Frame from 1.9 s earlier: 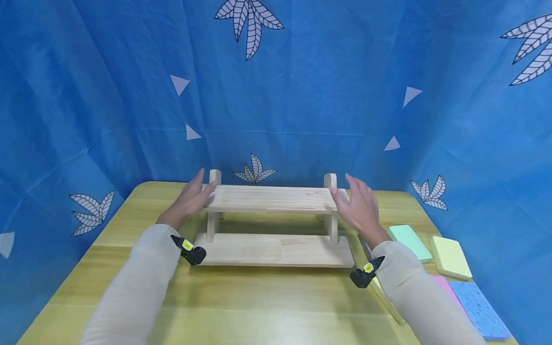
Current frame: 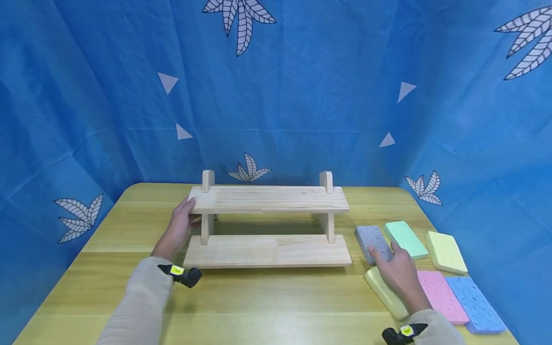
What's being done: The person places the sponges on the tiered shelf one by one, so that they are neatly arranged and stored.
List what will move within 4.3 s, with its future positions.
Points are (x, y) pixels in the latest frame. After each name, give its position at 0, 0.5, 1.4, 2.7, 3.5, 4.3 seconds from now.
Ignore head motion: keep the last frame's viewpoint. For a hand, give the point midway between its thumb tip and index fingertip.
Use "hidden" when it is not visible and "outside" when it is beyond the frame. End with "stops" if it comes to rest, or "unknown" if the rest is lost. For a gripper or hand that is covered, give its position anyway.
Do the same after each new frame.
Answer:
grey-purple speckled sponge: (373, 242) (372, 243) (372, 243) (373, 242) (377, 231) (380, 215)
right hand: (383, 242) (378, 247) (379, 250) (381, 248) (385, 237) (389, 224)

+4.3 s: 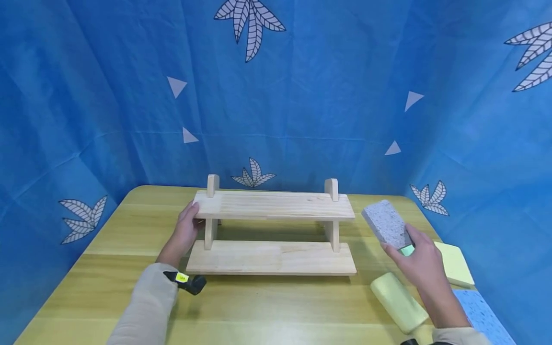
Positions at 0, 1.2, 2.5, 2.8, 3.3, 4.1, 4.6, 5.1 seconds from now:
grey-purple speckled sponge: (386, 224) (298, 215) (242, 209) (229, 207) (220, 204) stops
right hand: (396, 233) (309, 221) (255, 210) (243, 207) (234, 203) (235, 202) (238, 201) (254, 194)

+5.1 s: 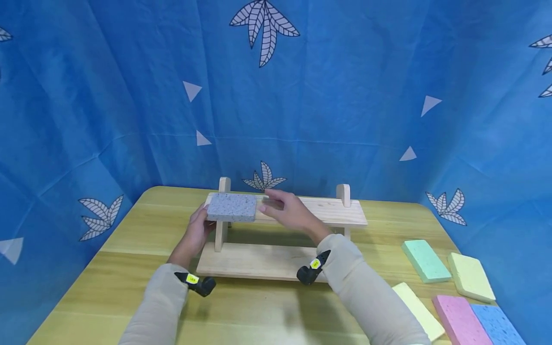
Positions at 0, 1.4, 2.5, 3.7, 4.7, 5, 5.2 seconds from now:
right hand: (264, 198) (331, 210) (399, 244) (421, 297) (415, 314) stops

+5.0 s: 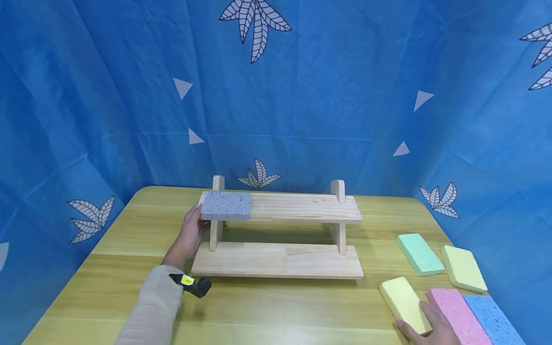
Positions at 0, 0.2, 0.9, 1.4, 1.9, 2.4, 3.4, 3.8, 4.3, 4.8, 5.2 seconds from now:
pale yellow sponge: (405, 305) (404, 305) (394, 285) (373, 272) (351, 260) (331, 239) (299, 216) (290, 210) (280, 206) (273, 206) (273, 206)
right hand: (410, 308) (409, 307) (401, 290) (378, 273) (357, 262) (339, 240) (305, 215) (296, 208) (285, 204) (279, 203) (279, 204)

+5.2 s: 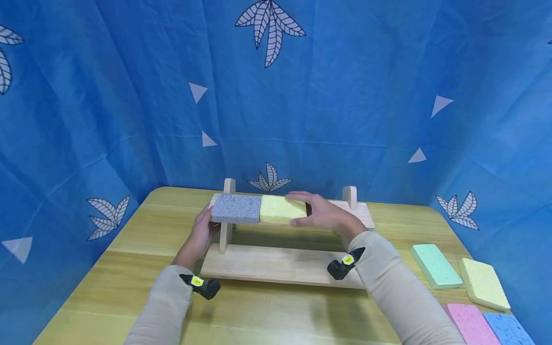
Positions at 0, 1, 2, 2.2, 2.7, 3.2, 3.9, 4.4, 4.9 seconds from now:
right hand: (289, 209) (324, 210) (365, 226) (372, 230) (391, 242) (420, 246) (451, 260) (442, 266) (440, 270)

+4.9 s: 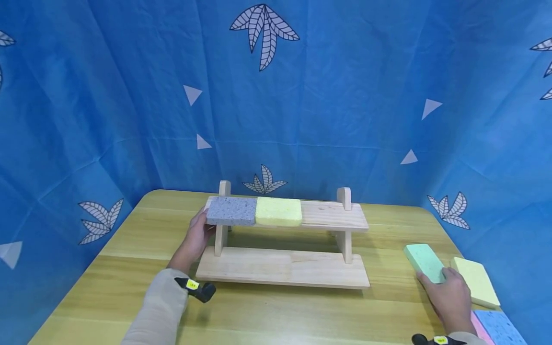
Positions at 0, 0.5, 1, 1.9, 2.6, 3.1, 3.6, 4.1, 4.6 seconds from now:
mint green sponge: (427, 263) (426, 263) (427, 264) (424, 252) (421, 233) (393, 226) (368, 227) (355, 224) (341, 220)
right hand: (432, 270) (433, 271) (432, 272) (427, 256) (422, 237) (398, 230) (372, 230) (360, 225) (347, 219)

